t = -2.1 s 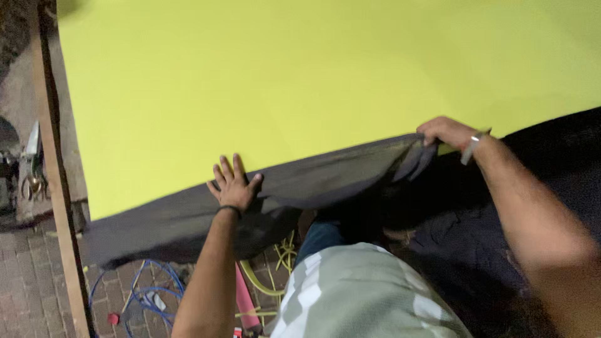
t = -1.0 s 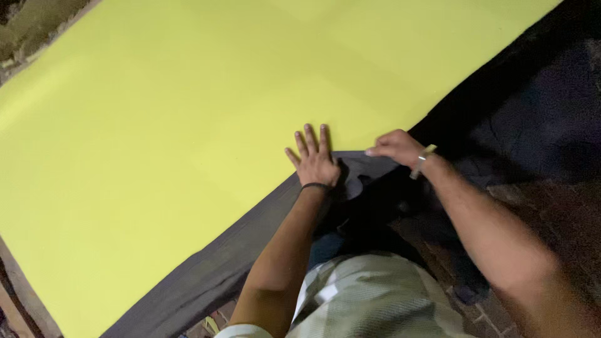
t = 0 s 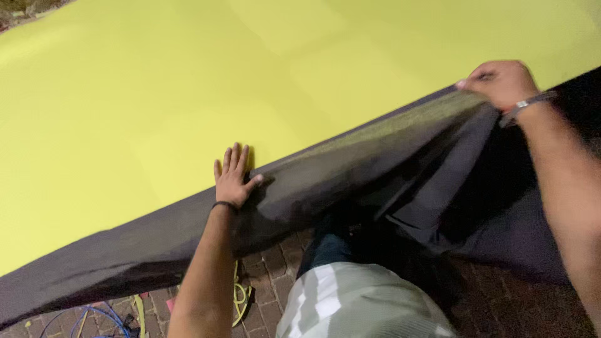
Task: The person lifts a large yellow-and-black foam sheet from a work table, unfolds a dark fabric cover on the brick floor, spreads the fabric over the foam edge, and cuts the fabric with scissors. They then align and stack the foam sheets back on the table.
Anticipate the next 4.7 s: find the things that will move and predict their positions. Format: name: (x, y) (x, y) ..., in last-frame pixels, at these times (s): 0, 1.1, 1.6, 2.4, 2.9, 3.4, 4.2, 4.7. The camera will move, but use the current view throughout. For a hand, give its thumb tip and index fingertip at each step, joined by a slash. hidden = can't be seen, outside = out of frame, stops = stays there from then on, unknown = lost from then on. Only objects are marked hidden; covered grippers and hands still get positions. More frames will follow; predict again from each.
dark gray fabric: (315, 188) (369, 190) (384, 184) (431, 156) (432, 158) (436, 143) (442, 125) (378, 131)
left hand: (265, 177)/(246, 146) (352, 170)/(343, 144) (336, 176)/(329, 150) (437, 129)/(424, 105) (414, 120)/(398, 95) (389, 124)/(375, 101) (517, 166)/(498, 157) (470, 174)/(454, 172)
right hand: (459, 88)/(469, 86) (465, 182)/(459, 185) (579, 121)/(587, 119) (482, 108)/(498, 114) (594, 169)/(587, 165) (556, 56)/(562, 58) (492, 166)/(492, 171) (449, 167)/(446, 170)

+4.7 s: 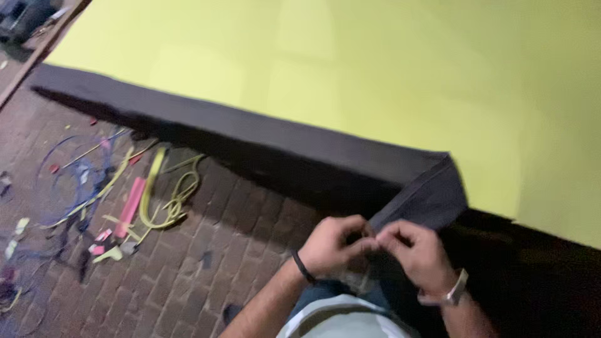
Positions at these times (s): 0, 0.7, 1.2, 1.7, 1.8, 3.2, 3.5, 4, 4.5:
dark gray fabric: (343, 164) (244, 162) (255, 154) (225, 156) (243, 160) (254, 188) (287, 186) (270, 180) (279, 174)
large brass-handled scissors: hidden hidden hidden (79, 34) (79, 34) (120, 61) (181, 104) (211, 131) (201, 153)
left hand: (375, 244)/(370, 236) (155, 121)/(147, 123) (200, 122)/(192, 121) (182, 107)/(181, 109) (208, 114)/(208, 115) (137, 73)/(143, 72) (222, 130)/(222, 130) (244, 149)/(252, 150) (254, 152)/(266, 152)
right hand: (381, 237)/(378, 239) (303, 199)/(299, 196) (280, 193)/(286, 187) (253, 143)/(257, 142) (269, 137)/(273, 135) (273, 168)/(276, 170) (265, 162)/(263, 158) (233, 172)/(238, 166) (212, 183)/(211, 192)

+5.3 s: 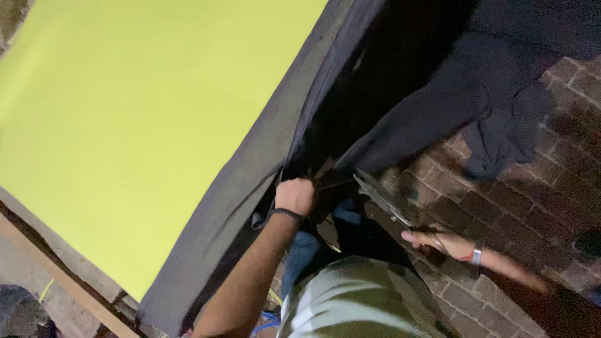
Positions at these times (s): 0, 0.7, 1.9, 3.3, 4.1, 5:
dark gray fabric: (296, 136) (291, 150) (298, 140) (268, 140) (288, 114) (257, 130)
large brass-handled scissors: (399, 214) (406, 214) (237, 79) stops
left hand: (313, 190)/(307, 192) (341, 210)/(351, 196) (347, 185)/(345, 181) (400, 139)/(391, 131) (386, 126)/(378, 127) (418, 105)/(408, 98)
right hand: (412, 238)/(419, 251) (416, 242)/(440, 247) (327, 136)/(318, 137) (480, 73)/(477, 83) (496, 4)/(501, 18) (530, 16)/(535, 28)

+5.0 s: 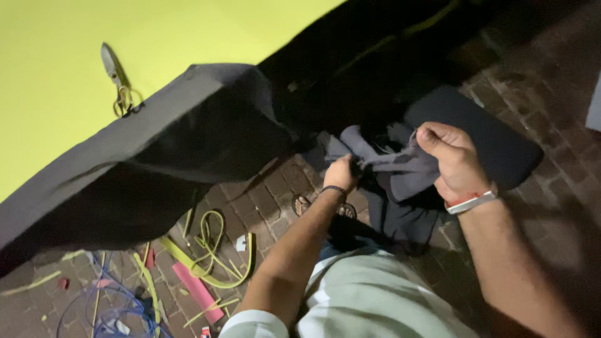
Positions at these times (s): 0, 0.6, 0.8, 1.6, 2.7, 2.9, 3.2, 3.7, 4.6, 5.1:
dark gray fabric: (193, 131) (183, 142) (166, 154) (166, 158) (163, 156) (163, 160) (158, 160) (162, 170) (201, 191) (156, 168)
large brass-handled scissors: (118, 83) (118, 83) (118, 83) (118, 83) (118, 83) (118, 83) (118, 83) (118, 83) (165, 92) (344, 193)
left hand: (360, 168)/(355, 159) (252, 164)/(252, 162) (230, 167)/(231, 164) (231, 188)/(230, 175) (213, 180)/(214, 174) (188, 184)/(189, 177) (210, 182)/(216, 175) (263, 180)/(270, 174) (292, 211)/(287, 214) (270, 158)/(273, 159)
right hand: (424, 130)/(425, 140) (539, 136)/(552, 137) unknown

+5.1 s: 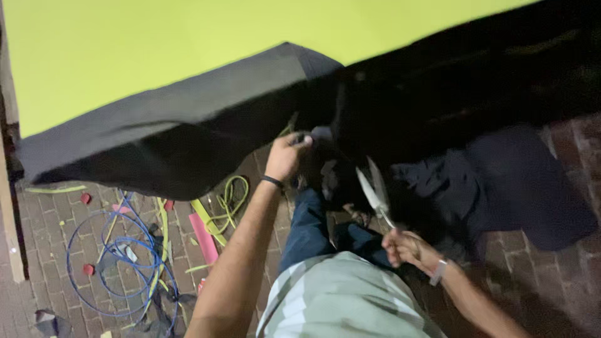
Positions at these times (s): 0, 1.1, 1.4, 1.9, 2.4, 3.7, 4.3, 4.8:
dark gray fabric: (197, 117) (204, 116) (203, 118) (231, 136) (254, 141) (303, 162) (252, 161) (284, 112)
large brass-handled scissors: (383, 208) (381, 188) (357, 152) (262, 84) (156, 92) (77, 95) outside outside
left hand: (310, 141)/(312, 142) (236, 156)/(242, 152) (228, 140)/(233, 136) (269, 128)/(272, 120) (249, 114)/(259, 120) (149, 119)/(140, 117) (232, 183)/(231, 149) (265, 120)/(270, 111)
right hand: (394, 228)/(388, 246) (368, 192)/(377, 204) (361, 164)/(372, 175) (317, 131)/(329, 140) (281, 122)/(267, 107) (303, 152)/(314, 131) (243, 156)/(251, 142) (301, 162)/(321, 136)

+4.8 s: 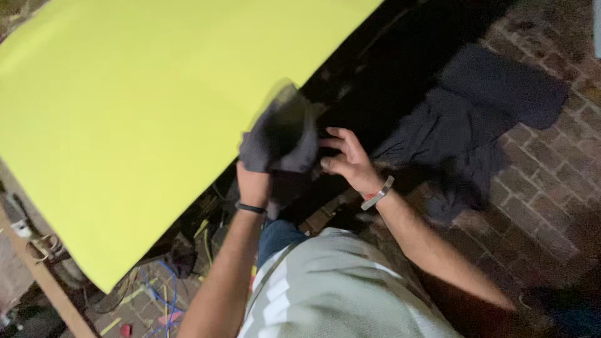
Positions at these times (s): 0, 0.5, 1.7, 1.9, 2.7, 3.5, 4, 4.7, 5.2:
dark gray fabric: (280, 136) (233, 84) (311, 63) (355, 75) outside outside outside outside outside
left hand: (266, 153)/(265, 144) (250, 102)/(234, 77) (324, 90)/(320, 74) (365, 80)/(365, 71) (435, 60)/(428, 16) (448, 39)/(465, 21) (375, 48)/(374, 46) (394, 98)/(397, 71) (404, 82)/(411, 57)
right hand: (321, 167)/(323, 137) (350, 165)/(351, 158) (402, 127)/(402, 118) (381, 135)/(388, 102) (467, 38)/(455, 30) outside outside outside outside

